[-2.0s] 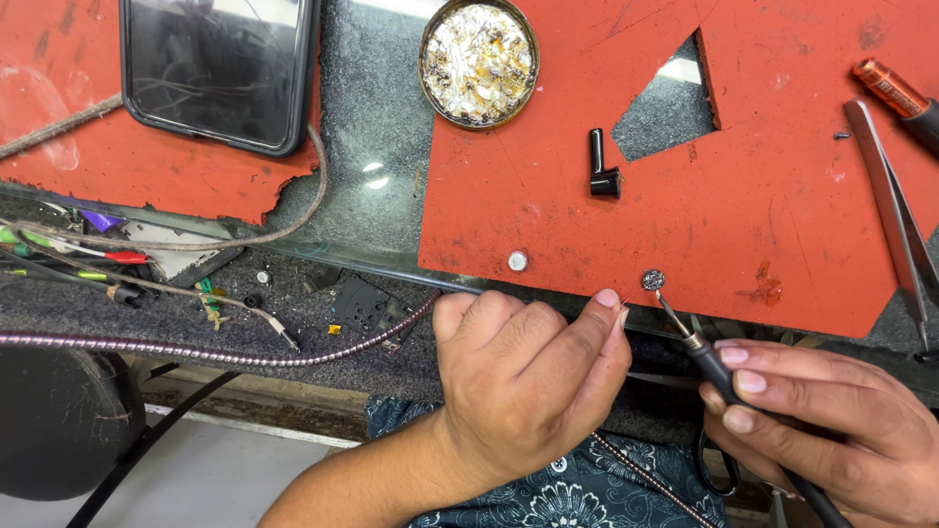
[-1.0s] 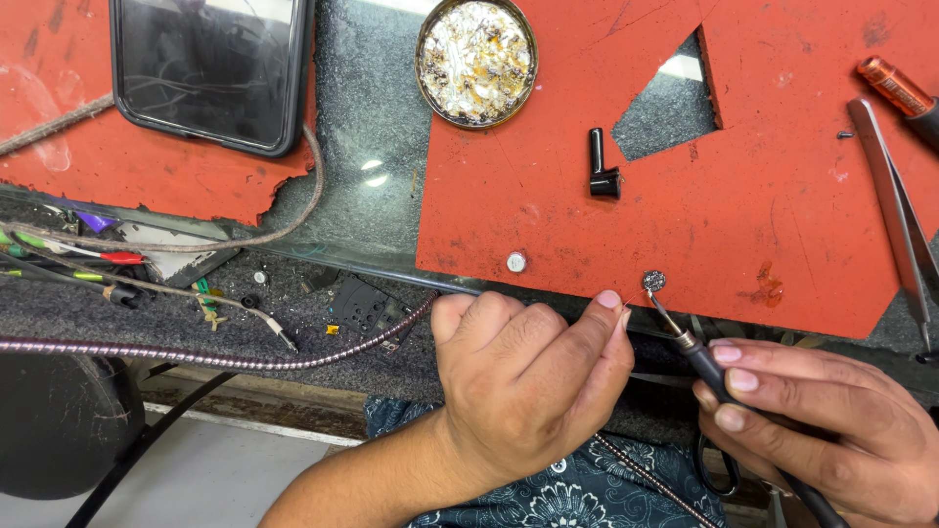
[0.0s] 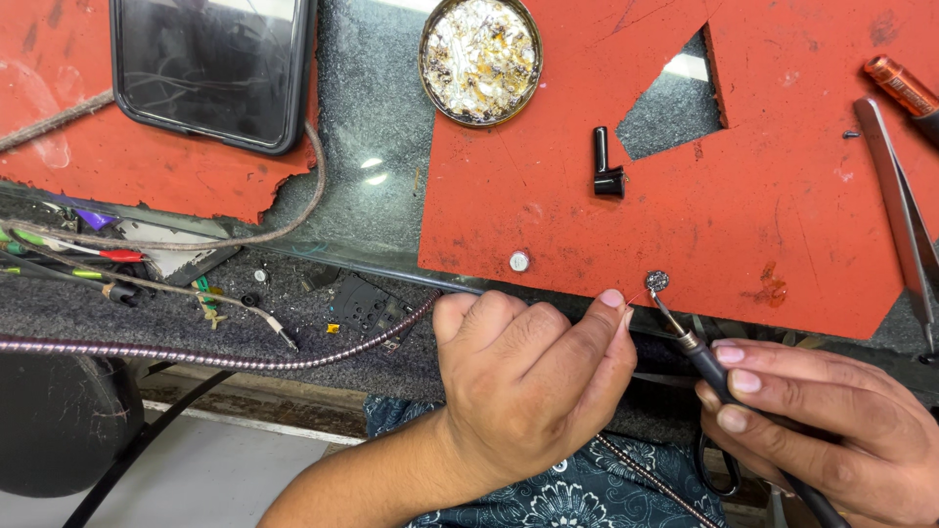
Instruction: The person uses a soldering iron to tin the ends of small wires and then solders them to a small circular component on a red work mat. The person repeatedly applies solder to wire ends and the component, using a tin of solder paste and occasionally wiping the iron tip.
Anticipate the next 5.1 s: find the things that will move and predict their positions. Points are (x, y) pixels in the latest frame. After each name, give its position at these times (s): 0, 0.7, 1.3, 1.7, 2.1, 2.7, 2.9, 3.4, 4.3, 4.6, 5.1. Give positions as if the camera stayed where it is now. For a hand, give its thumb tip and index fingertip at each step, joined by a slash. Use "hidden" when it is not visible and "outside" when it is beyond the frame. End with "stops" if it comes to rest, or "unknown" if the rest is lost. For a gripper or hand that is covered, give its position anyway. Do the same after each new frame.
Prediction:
black soldering iron: (726, 386) (724, 384) (723, 385) (733, 392) (864, 400) (759, 351) (781, 367) (892, 436) (726, 400) stops
left hand: (626, 330)/(618, 304) (626, 326)/(617, 303) (626, 328)/(617, 304) (628, 330)/(616, 305) (625, 326)/(614, 303) (625, 334)/(616, 305) (622, 333)/(616, 300) (631, 360)/(622, 308) (633, 325)/(634, 297) stops
right hand: (704, 418)/(722, 413) (697, 413)/(718, 402) (703, 416)/(715, 406) (710, 418)/(735, 412) (742, 393)/(782, 386) (689, 328)/(721, 351) (691, 343)/(739, 371) outside/(829, 438) (717, 418)/(717, 396) (724, 423)/(719, 401) (734, 420)/(716, 385)

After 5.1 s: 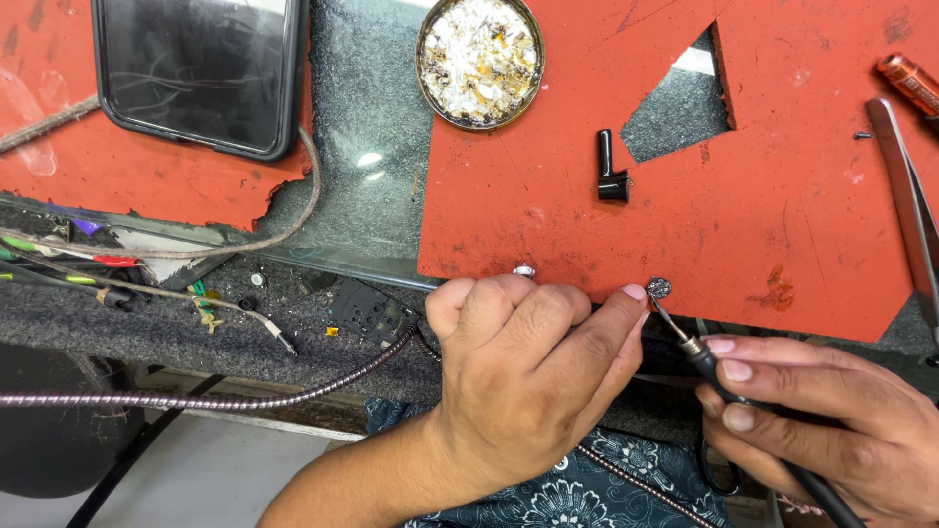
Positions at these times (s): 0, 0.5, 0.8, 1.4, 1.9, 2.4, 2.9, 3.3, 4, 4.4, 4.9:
black soldering iron: (729, 392) (730, 390) (730, 389) (731, 389) (731, 390) (731, 391) (739, 395) (854, 416) (752, 363) (789, 381) outside
left hand: (635, 328)/(640, 295) (638, 325)/(642, 294) (638, 325)/(642, 293) (641, 326)/(643, 294) (642, 327)/(642, 293) (643, 325)/(641, 293) (642, 326)/(642, 292) (642, 319)/(640, 292) (630, 338)/(623, 285) (588, 366)/(575, 334) (505, 360)/(503, 337)
right hand: (739, 415)/(721, 379) (735, 420)/(720, 395) (742, 417)/(722, 376) (730, 414)/(721, 387) (717, 418)/(722, 393) (720, 421)/(721, 395) (715, 422)/(727, 406) (740, 404)/(771, 398) (685, 337)/(712, 340) (725, 352)/(743, 362) outside

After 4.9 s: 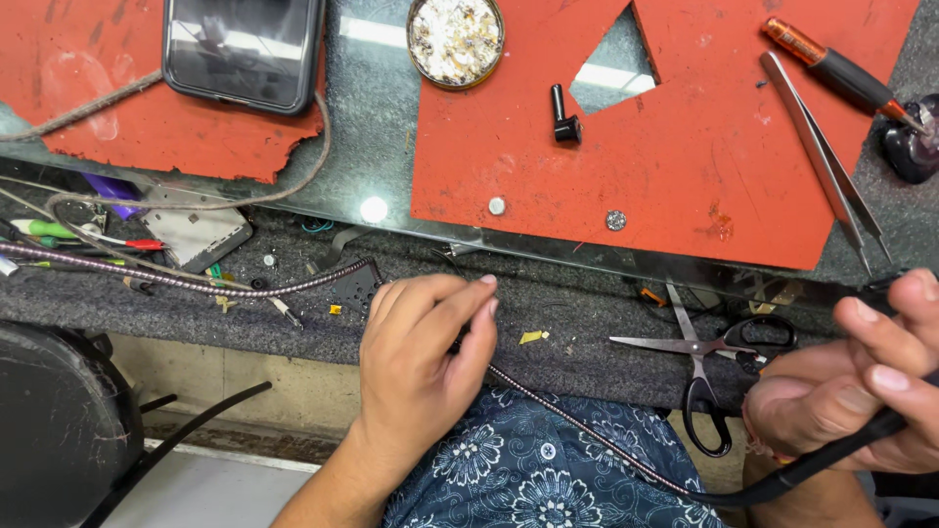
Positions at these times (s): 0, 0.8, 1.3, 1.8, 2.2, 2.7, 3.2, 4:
black soldering iron: (889, 421) (872, 376) (885, 394) (900, 437) (851, 430) (788, 422) (837, 443) (854, 434)
black-handled scissors: (694, 348) (694, 348) (694, 348) (702, 340) (688, 349) (636, 400) (727, 399) (744, 384)
left hand: (490, 310)/(487, 285) (574, 265)/(575, 258) (597, 307)/(597, 282) (669, 370)/(686, 317) (651, 371)/(677, 329) (611, 435)/(642, 404) (567, 328)/(580, 302) (573, 267)/(562, 259)
right hand: (856, 391)/(890, 363) (810, 345)/(859, 333) (790, 349)/(852, 365) (786, 391)/(887, 409) (734, 411)/(823, 418) (671, 466)/(761, 433) (718, 444)/(805, 439) (734, 429)/(818, 439)

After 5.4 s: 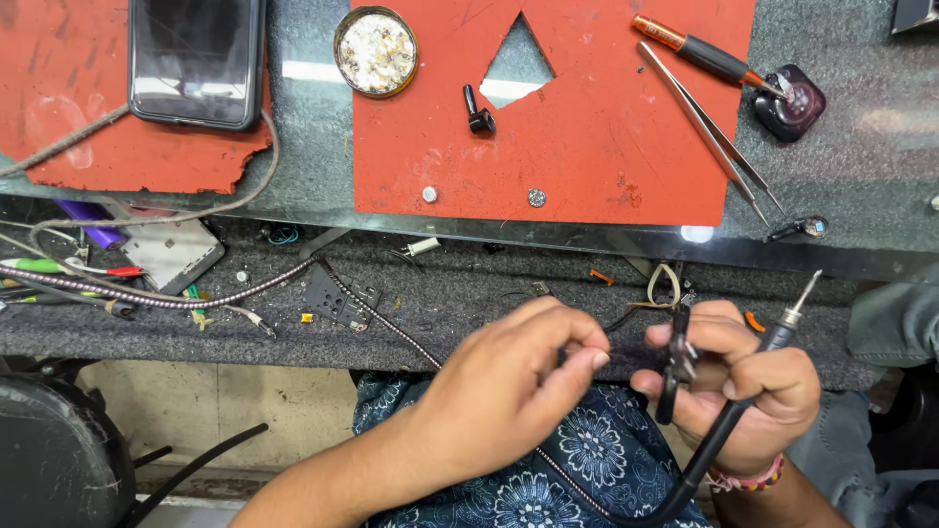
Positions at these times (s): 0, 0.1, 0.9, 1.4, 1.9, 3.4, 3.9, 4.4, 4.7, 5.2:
black soldering iron: (756, 374) (748, 370) (764, 367) (733, 377) (690, 374) (693, 365) (718, 381) (691, 370) (694, 377) (772, 413)
black-handled scissors: (679, 361) (705, 383) (746, 381) (686, 363) (636, 368) (615, 331) (637, 341) (653, 315) (646, 321) (633, 300)
thin copper wire: (616, 358) (626, 362) (627, 355) (612, 344) (619, 345) (557, 304) (574, 319) (589, 329) (589, 331) (592, 315)
left hand: (595, 362)/(592, 349) (603, 371)/(600, 358) (600, 380)/(605, 325) (584, 355)/(575, 340) (594, 355)/(583, 342) (542, 314)/(539, 296) (558, 335)/(556, 313) (569, 343)/(568, 323) (570, 345)/(569, 326) (573, 332)/(570, 311)
right hand: (642, 387)/(727, 381) (634, 378)/(707, 396) (656, 367)/(718, 354) (636, 390)/(703, 375) (606, 415)/(673, 388) (650, 380)/(680, 350) (672, 407)/(696, 375) (677, 392)/(669, 363) (682, 392)/(669, 367) (671, 392)/(730, 405)

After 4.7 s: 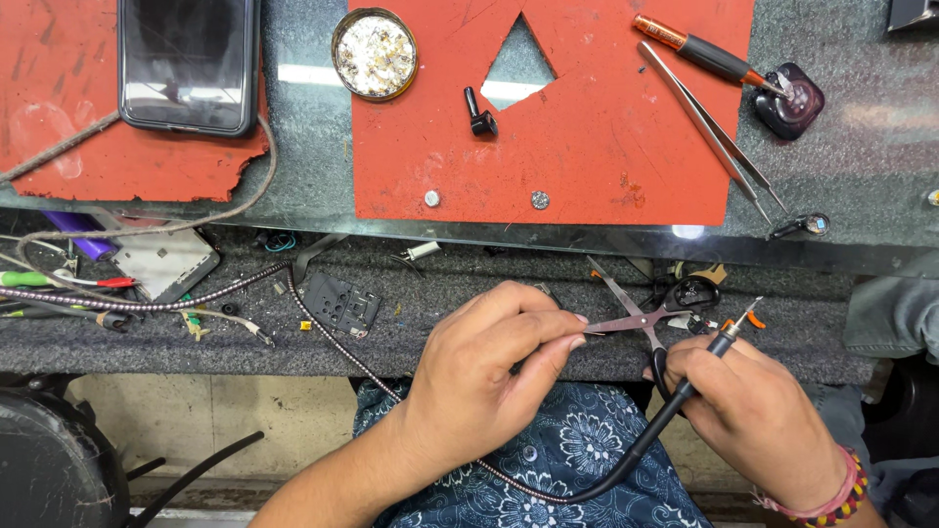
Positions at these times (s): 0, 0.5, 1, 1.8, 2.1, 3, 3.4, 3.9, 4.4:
black soldering iron: (695, 375) (775, 412) (822, 332) (759, 298) (760, 282) (712, 290) (699, 291) stops
black-handled scissors: (647, 320) (633, 299) stops
thin copper wire: (594, 333) (597, 317) (655, 226) (659, 268) (634, 235) (630, 197) stops
left hand: (575, 347)/(574, 328) (578, 334)/(576, 313) (642, 253)/(642, 229) (644, 288)/(653, 252) (624, 258)/(624, 228) (627, 227)/(614, 204) stops
right hand: (684, 390)/(671, 366) (674, 391)/(734, 404) (757, 326)/(787, 301) (668, 283)/(737, 292) (679, 293)/(735, 274) (670, 269)/(704, 263) (653, 279)/(674, 270) (648, 278)/(664, 276) (658, 273)/(701, 272)

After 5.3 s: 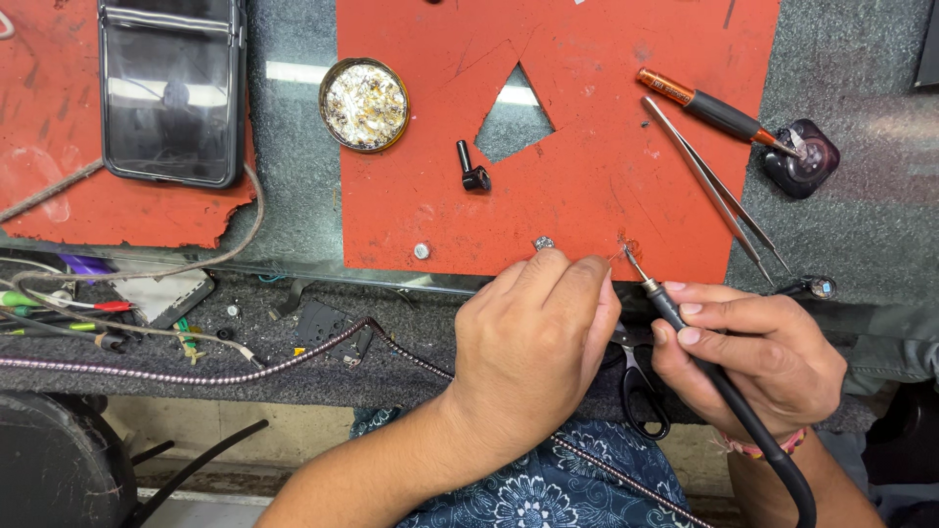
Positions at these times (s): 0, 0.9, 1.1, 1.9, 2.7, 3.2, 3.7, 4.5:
right hand: (654, 323)/(691, 332) (648, 335)/(666, 344) (641, 342)/(654, 348) (651, 337)/(704, 345) (645, 342)/(684, 347) (645, 338)/(689, 344) (645, 342)/(688, 348) (663, 328)/(716, 339)

